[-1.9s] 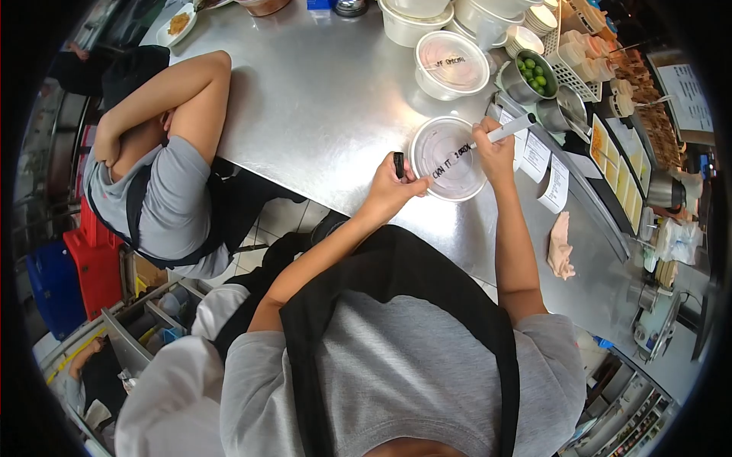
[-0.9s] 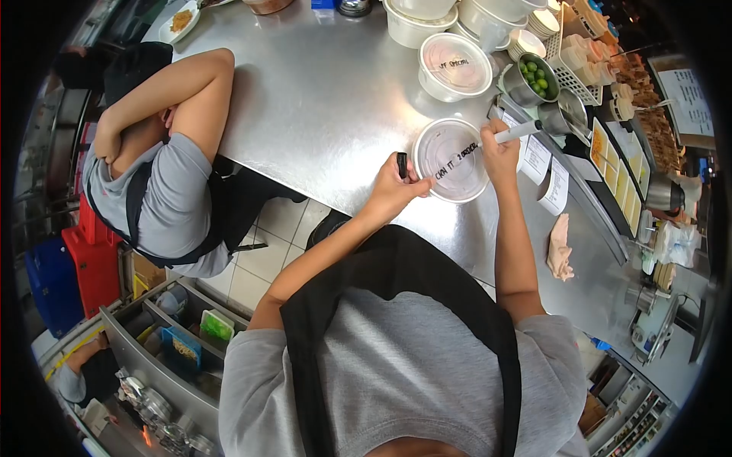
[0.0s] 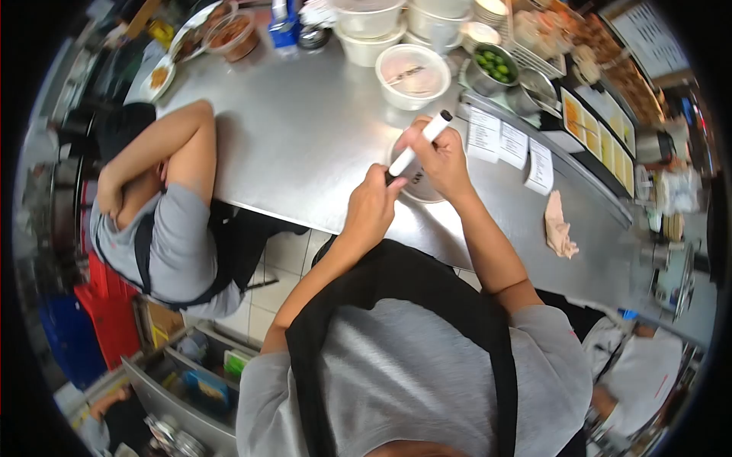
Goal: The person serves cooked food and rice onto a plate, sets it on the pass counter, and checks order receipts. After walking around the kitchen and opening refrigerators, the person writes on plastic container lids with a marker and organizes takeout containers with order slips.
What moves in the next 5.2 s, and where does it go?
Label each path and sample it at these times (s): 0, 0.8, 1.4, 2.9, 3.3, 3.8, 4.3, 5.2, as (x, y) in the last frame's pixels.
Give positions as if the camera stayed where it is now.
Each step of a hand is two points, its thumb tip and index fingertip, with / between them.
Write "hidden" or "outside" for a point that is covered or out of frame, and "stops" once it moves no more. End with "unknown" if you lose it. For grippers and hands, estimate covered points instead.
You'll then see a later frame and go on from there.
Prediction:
white marker pen: (420, 143) (339, 124) (356, 131) stops
black marker cap: (388, 178) (331, 154) (344, 159) stops
small lidded white tub: (440, 3) (440, 3) (440, 3) outside outside outside outside outside
small lidded white tub labeled pork: (436, 21) (436, 21) (436, 21) (436, 21) (436, 21) (436, 21) (449, 15) outside
printed order slip: (484, 135) (484, 135) (485, 131) outside outside outside outside outside
left hand: (401, 181)/(392, 174) (346, 152)/(342, 154) (356, 155)/(341, 140) (250, 6)/outside outside (291, 13)/outside outside outside
right hand: (393, 146)/(398, 158) (478, 154)/(478, 137) (490, 147)/(500, 145) outside outside outside outside outside

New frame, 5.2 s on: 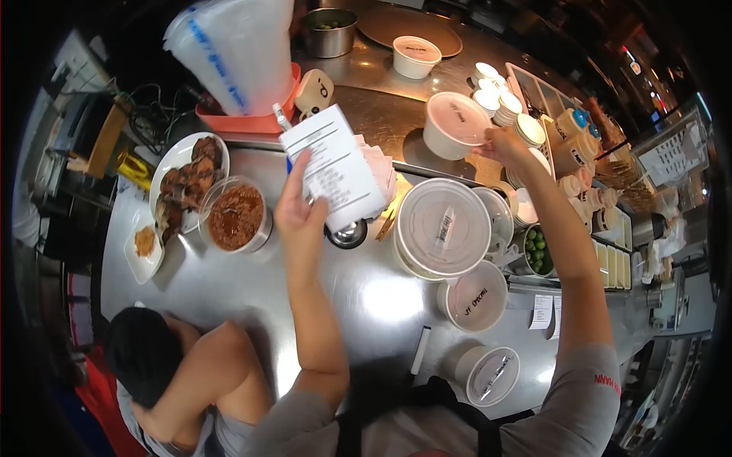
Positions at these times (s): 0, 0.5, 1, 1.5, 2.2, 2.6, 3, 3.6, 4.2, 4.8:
lidded white tub with long handwritten label: (488, 375) (488, 375) (488, 375) (488, 375) (488, 375) (488, 375) (488, 375) (491, 376) (555, 166) (415, 79)
small lidded white tub labeled pork: (456, 125) (448, 85) (456, 80) stops
lidded white takeout tub: (493, 221) (493, 221) (493, 221) (492, 203) (398, 109) (371, 68) (364, 64) stops
printed order slip: (334, 168) (322, 198) (354, 180) (338, 175) (319, 177) (316, 179) (311, 204) (437, 358) (337, 216) (328, 202)
left hand: (327, 200)/(307, 153) (319, 231)/(289, 189) (344, 213)/(331, 165) (328, 215)/(318, 159) (312, 211)/(300, 171) (307, 214)/(294, 176) (304, 243)/(286, 194) (412, 387)/(409, 346) (339, 263)/(325, 212) (327, 243)/(307, 205)
right hand: (485, 131)/(484, 134) (461, 98)/(460, 98) (489, 192)/(474, 186) (495, 174)/(488, 168) (424, 117)/(417, 114) (402, 81)/(399, 76) (531, 354)/(537, 357) (506, 393)/(503, 367) (584, 214)/(568, 185) (431, 84)/(428, 86)

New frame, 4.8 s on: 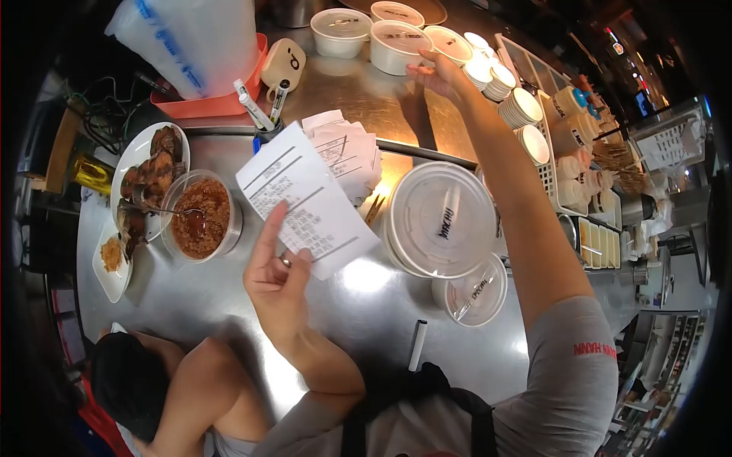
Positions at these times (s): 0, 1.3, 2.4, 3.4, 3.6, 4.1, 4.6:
large lidded white tub with short label: (441, 219) (389, 84) (339, 65) stops
large lidded tub of rice: (410, 245) (410, 245) (413, 218) (471, 80) stops
lidded white tub labeled special: (472, 290) (472, 290) (472, 290) (472, 290) (472, 290) (448, 253) (409, 92)
printed order slip: (307, 200) (282, 230) (347, 223) (359, 254) (431, 274) (392, 253) (337, 238)
left hand: (309, 253)/(279, 206) (308, 294)/(269, 232) (350, 283)/(328, 217) (362, 309)/(332, 249) (410, 325)/(402, 268) (379, 305)/(371, 247) (336, 292)/(310, 236)
right hand: (420, 52)/(416, 55) (416, 95)/(408, 90) (456, 236)/(430, 200) (519, 312)/(513, 309) (499, 322)/(500, 297) (476, 283)/(470, 249) (469, 131)/(467, 112)

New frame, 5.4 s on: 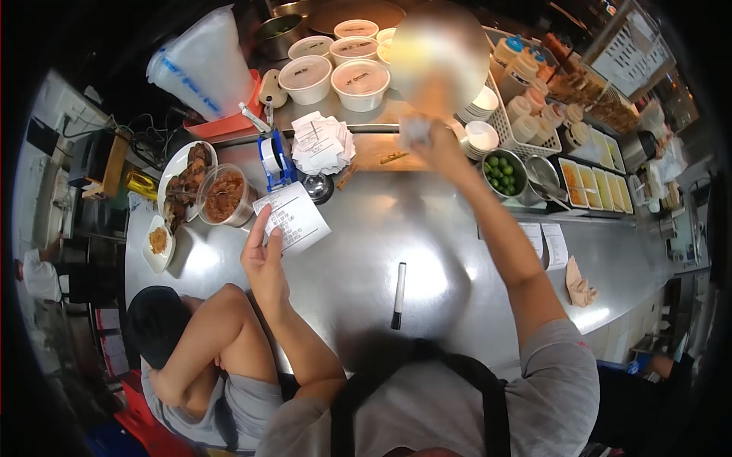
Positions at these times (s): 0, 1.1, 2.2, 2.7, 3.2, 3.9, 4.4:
printed order slip: (293, 219) (364, 246) (246, 239) (247, 228) (272, 216) (350, 155) (331, 13)
small clear plastic bag: (416, 130) (400, 34) stops
strip of clear tape: hidden hidden (281, 202) (304, 224) (292, 238) hidden hidden
left hand: (280, 230)/(269, 208) (336, 251)/(333, 234) (254, 265)/(254, 264) (258, 251)/(236, 245) (286, 239)/(272, 222) (339, 198)/(326, 180) (363, 200)/(358, 187)
right hand: (414, 144)/(419, 123) (379, 231)/(371, 220) (279, 204)/(280, 207) (305, 217)/(305, 223) (302, 237)/(306, 244) (354, 140)/(355, 137) (346, 9)/outside

